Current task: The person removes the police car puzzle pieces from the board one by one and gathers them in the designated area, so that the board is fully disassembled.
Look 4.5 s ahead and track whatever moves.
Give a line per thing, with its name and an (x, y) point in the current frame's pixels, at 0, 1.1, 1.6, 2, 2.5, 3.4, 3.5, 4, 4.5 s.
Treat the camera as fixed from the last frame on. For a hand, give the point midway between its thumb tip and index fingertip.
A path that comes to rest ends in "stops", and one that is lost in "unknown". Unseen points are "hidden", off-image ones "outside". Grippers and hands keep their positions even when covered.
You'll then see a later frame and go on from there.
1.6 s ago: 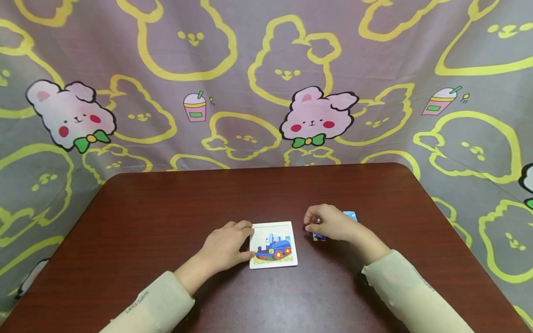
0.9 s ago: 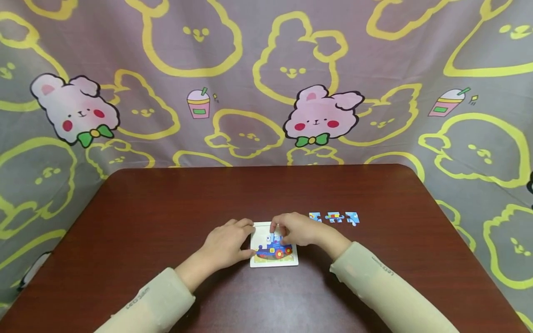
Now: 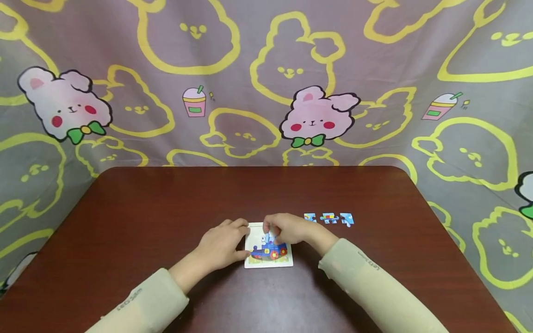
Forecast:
blue puzzle piece with white figure and yellow badge: (268, 241) (268, 242) (267, 241) (267, 242) (277, 240) (322, 233) (328, 232) (336, 234) (338, 234)
right hand: (270, 240) (268, 245) (266, 243) (267, 240) (279, 237) (323, 229) (329, 229) (337, 229) (337, 229)

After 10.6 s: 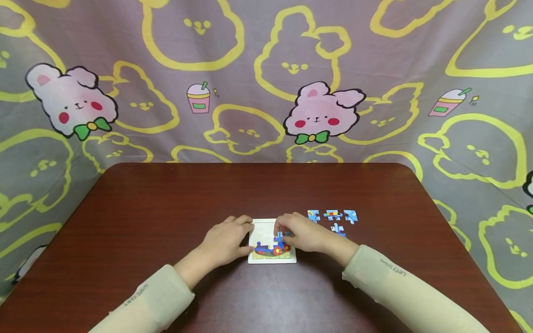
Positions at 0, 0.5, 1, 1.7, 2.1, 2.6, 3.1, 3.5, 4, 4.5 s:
blue puzzle piece with car rear window: (281, 238) (282, 238) (281, 238) (283, 237) (291, 233) (311, 231) (338, 226) (354, 225) (358, 231) (360, 233)
right hand: (279, 238) (280, 238) (278, 239) (279, 239) (287, 235) (306, 231) (336, 226) (352, 224) (355, 229) (360, 227)

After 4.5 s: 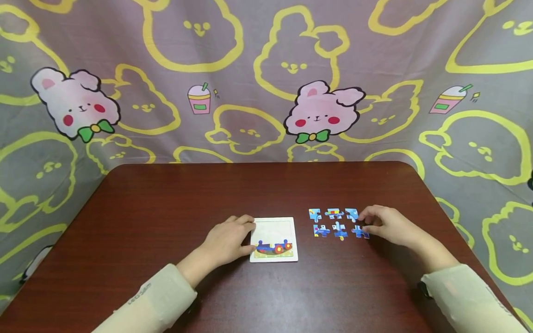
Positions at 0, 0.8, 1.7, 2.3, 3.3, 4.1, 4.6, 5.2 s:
corner puzzle piece with car front: (261, 250) (261, 250) (261, 250) (261, 250) (261, 249) (263, 249) (263, 249) (284, 246)
right hand: (361, 226) (286, 232) (268, 247) (265, 247) (261, 247) (262, 244) (265, 245) (286, 239)

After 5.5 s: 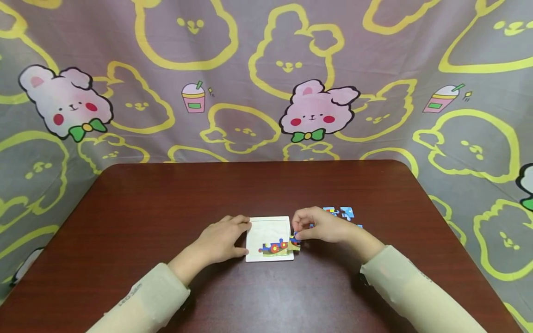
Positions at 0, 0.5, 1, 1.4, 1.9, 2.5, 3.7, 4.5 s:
corner puzzle piece with car front: (294, 243) (315, 245) (321, 249) stops
right hand: (296, 237) (317, 238) (322, 244) (321, 242) (296, 241) (275, 249) (273, 248) (281, 244)

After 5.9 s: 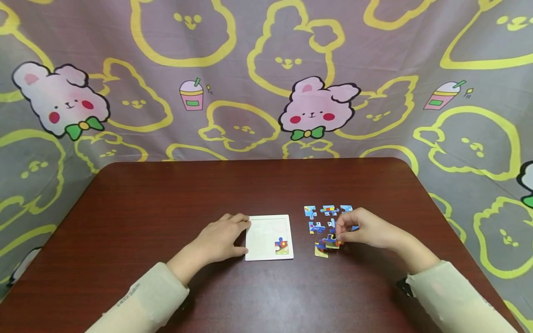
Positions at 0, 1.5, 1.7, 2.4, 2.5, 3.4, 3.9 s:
edge puzzle piece with red wheel: (331, 243) (342, 248) (342, 248) hidden hidden hidden hidden
right hand: (338, 240) (331, 232) (308, 234) (280, 250) (280, 250) (279, 248) (282, 244)

